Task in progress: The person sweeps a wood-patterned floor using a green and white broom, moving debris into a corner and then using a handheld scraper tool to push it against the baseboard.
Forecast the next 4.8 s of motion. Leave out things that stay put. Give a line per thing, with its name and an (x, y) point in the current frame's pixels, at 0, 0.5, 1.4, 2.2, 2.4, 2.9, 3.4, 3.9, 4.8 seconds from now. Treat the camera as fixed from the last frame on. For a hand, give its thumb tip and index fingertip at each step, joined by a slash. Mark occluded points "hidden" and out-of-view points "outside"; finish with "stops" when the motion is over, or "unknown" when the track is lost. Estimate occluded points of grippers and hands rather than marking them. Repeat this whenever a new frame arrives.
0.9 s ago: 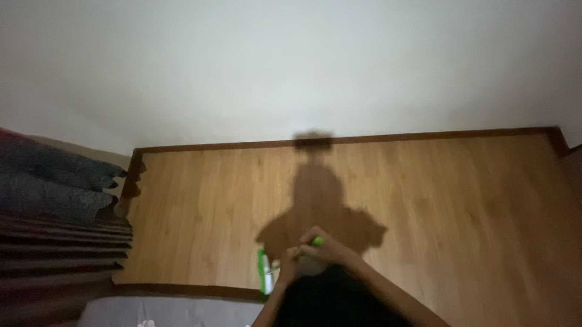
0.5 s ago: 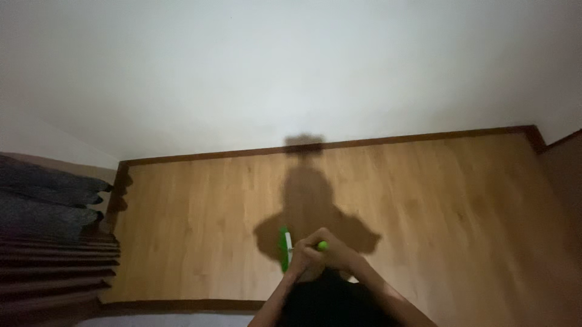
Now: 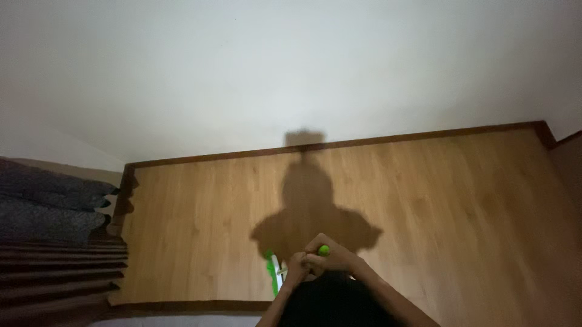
green and white broom: (283, 272) (293, 246) (297, 254) (317, 236) (311, 248) (333, 244) (351, 253) (357, 249) (341, 251)
left hand: (317, 256)/(315, 254) (329, 249)/(326, 241) (338, 252)/(331, 257) (347, 231)/(345, 232) (342, 235)/(337, 234) (351, 231)/(348, 229) (371, 236)/(369, 232) (378, 233)/(373, 235) (362, 222)/(357, 234)
right hand: (309, 257)/(309, 250) (310, 243)/(315, 244) (337, 236)/(342, 251) (352, 209)/(359, 218) (345, 208)/(348, 210) (362, 222)/(373, 226) (380, 227)/(392, 228) (393, 209)/(404, 215) (368, 213)/(376, 218)

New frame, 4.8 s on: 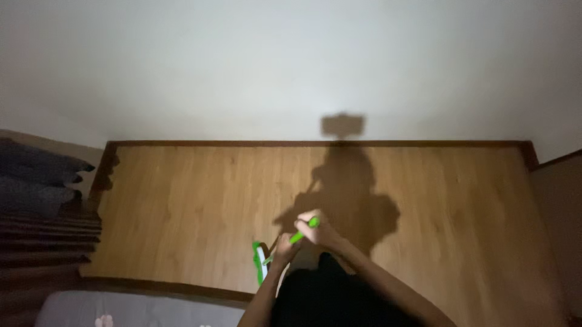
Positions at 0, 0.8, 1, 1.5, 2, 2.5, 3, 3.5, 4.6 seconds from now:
green and white broom: (271, 259) (263, 223) (268, 208) (276, 190) (289, 181) (289, 172) (285, 167) (300, 169) (300, 162)
left hand: (303, 231)/(298, 242) (297, 222)/(291, 221) (302, 209)/(303, 211) (306, 199)/(307, 197) (321, 194)/(318, 195) (312, 193)/(311, 190) (312, 189)/(310, 188) (323, 197)/(321, 195) (323, 189)/(322, 186)
right hand: (297, 226)/(305, 231) (295, 196)/(300, 204) (289, 197)/(292, 202) (319, 180)/(322, 190) (325, 179)/(323, 185) (311, 178)/(311, 185) (327, 179)/(321, 183) (323, 179)/(319, 186) (336, 177)/(332, 180)

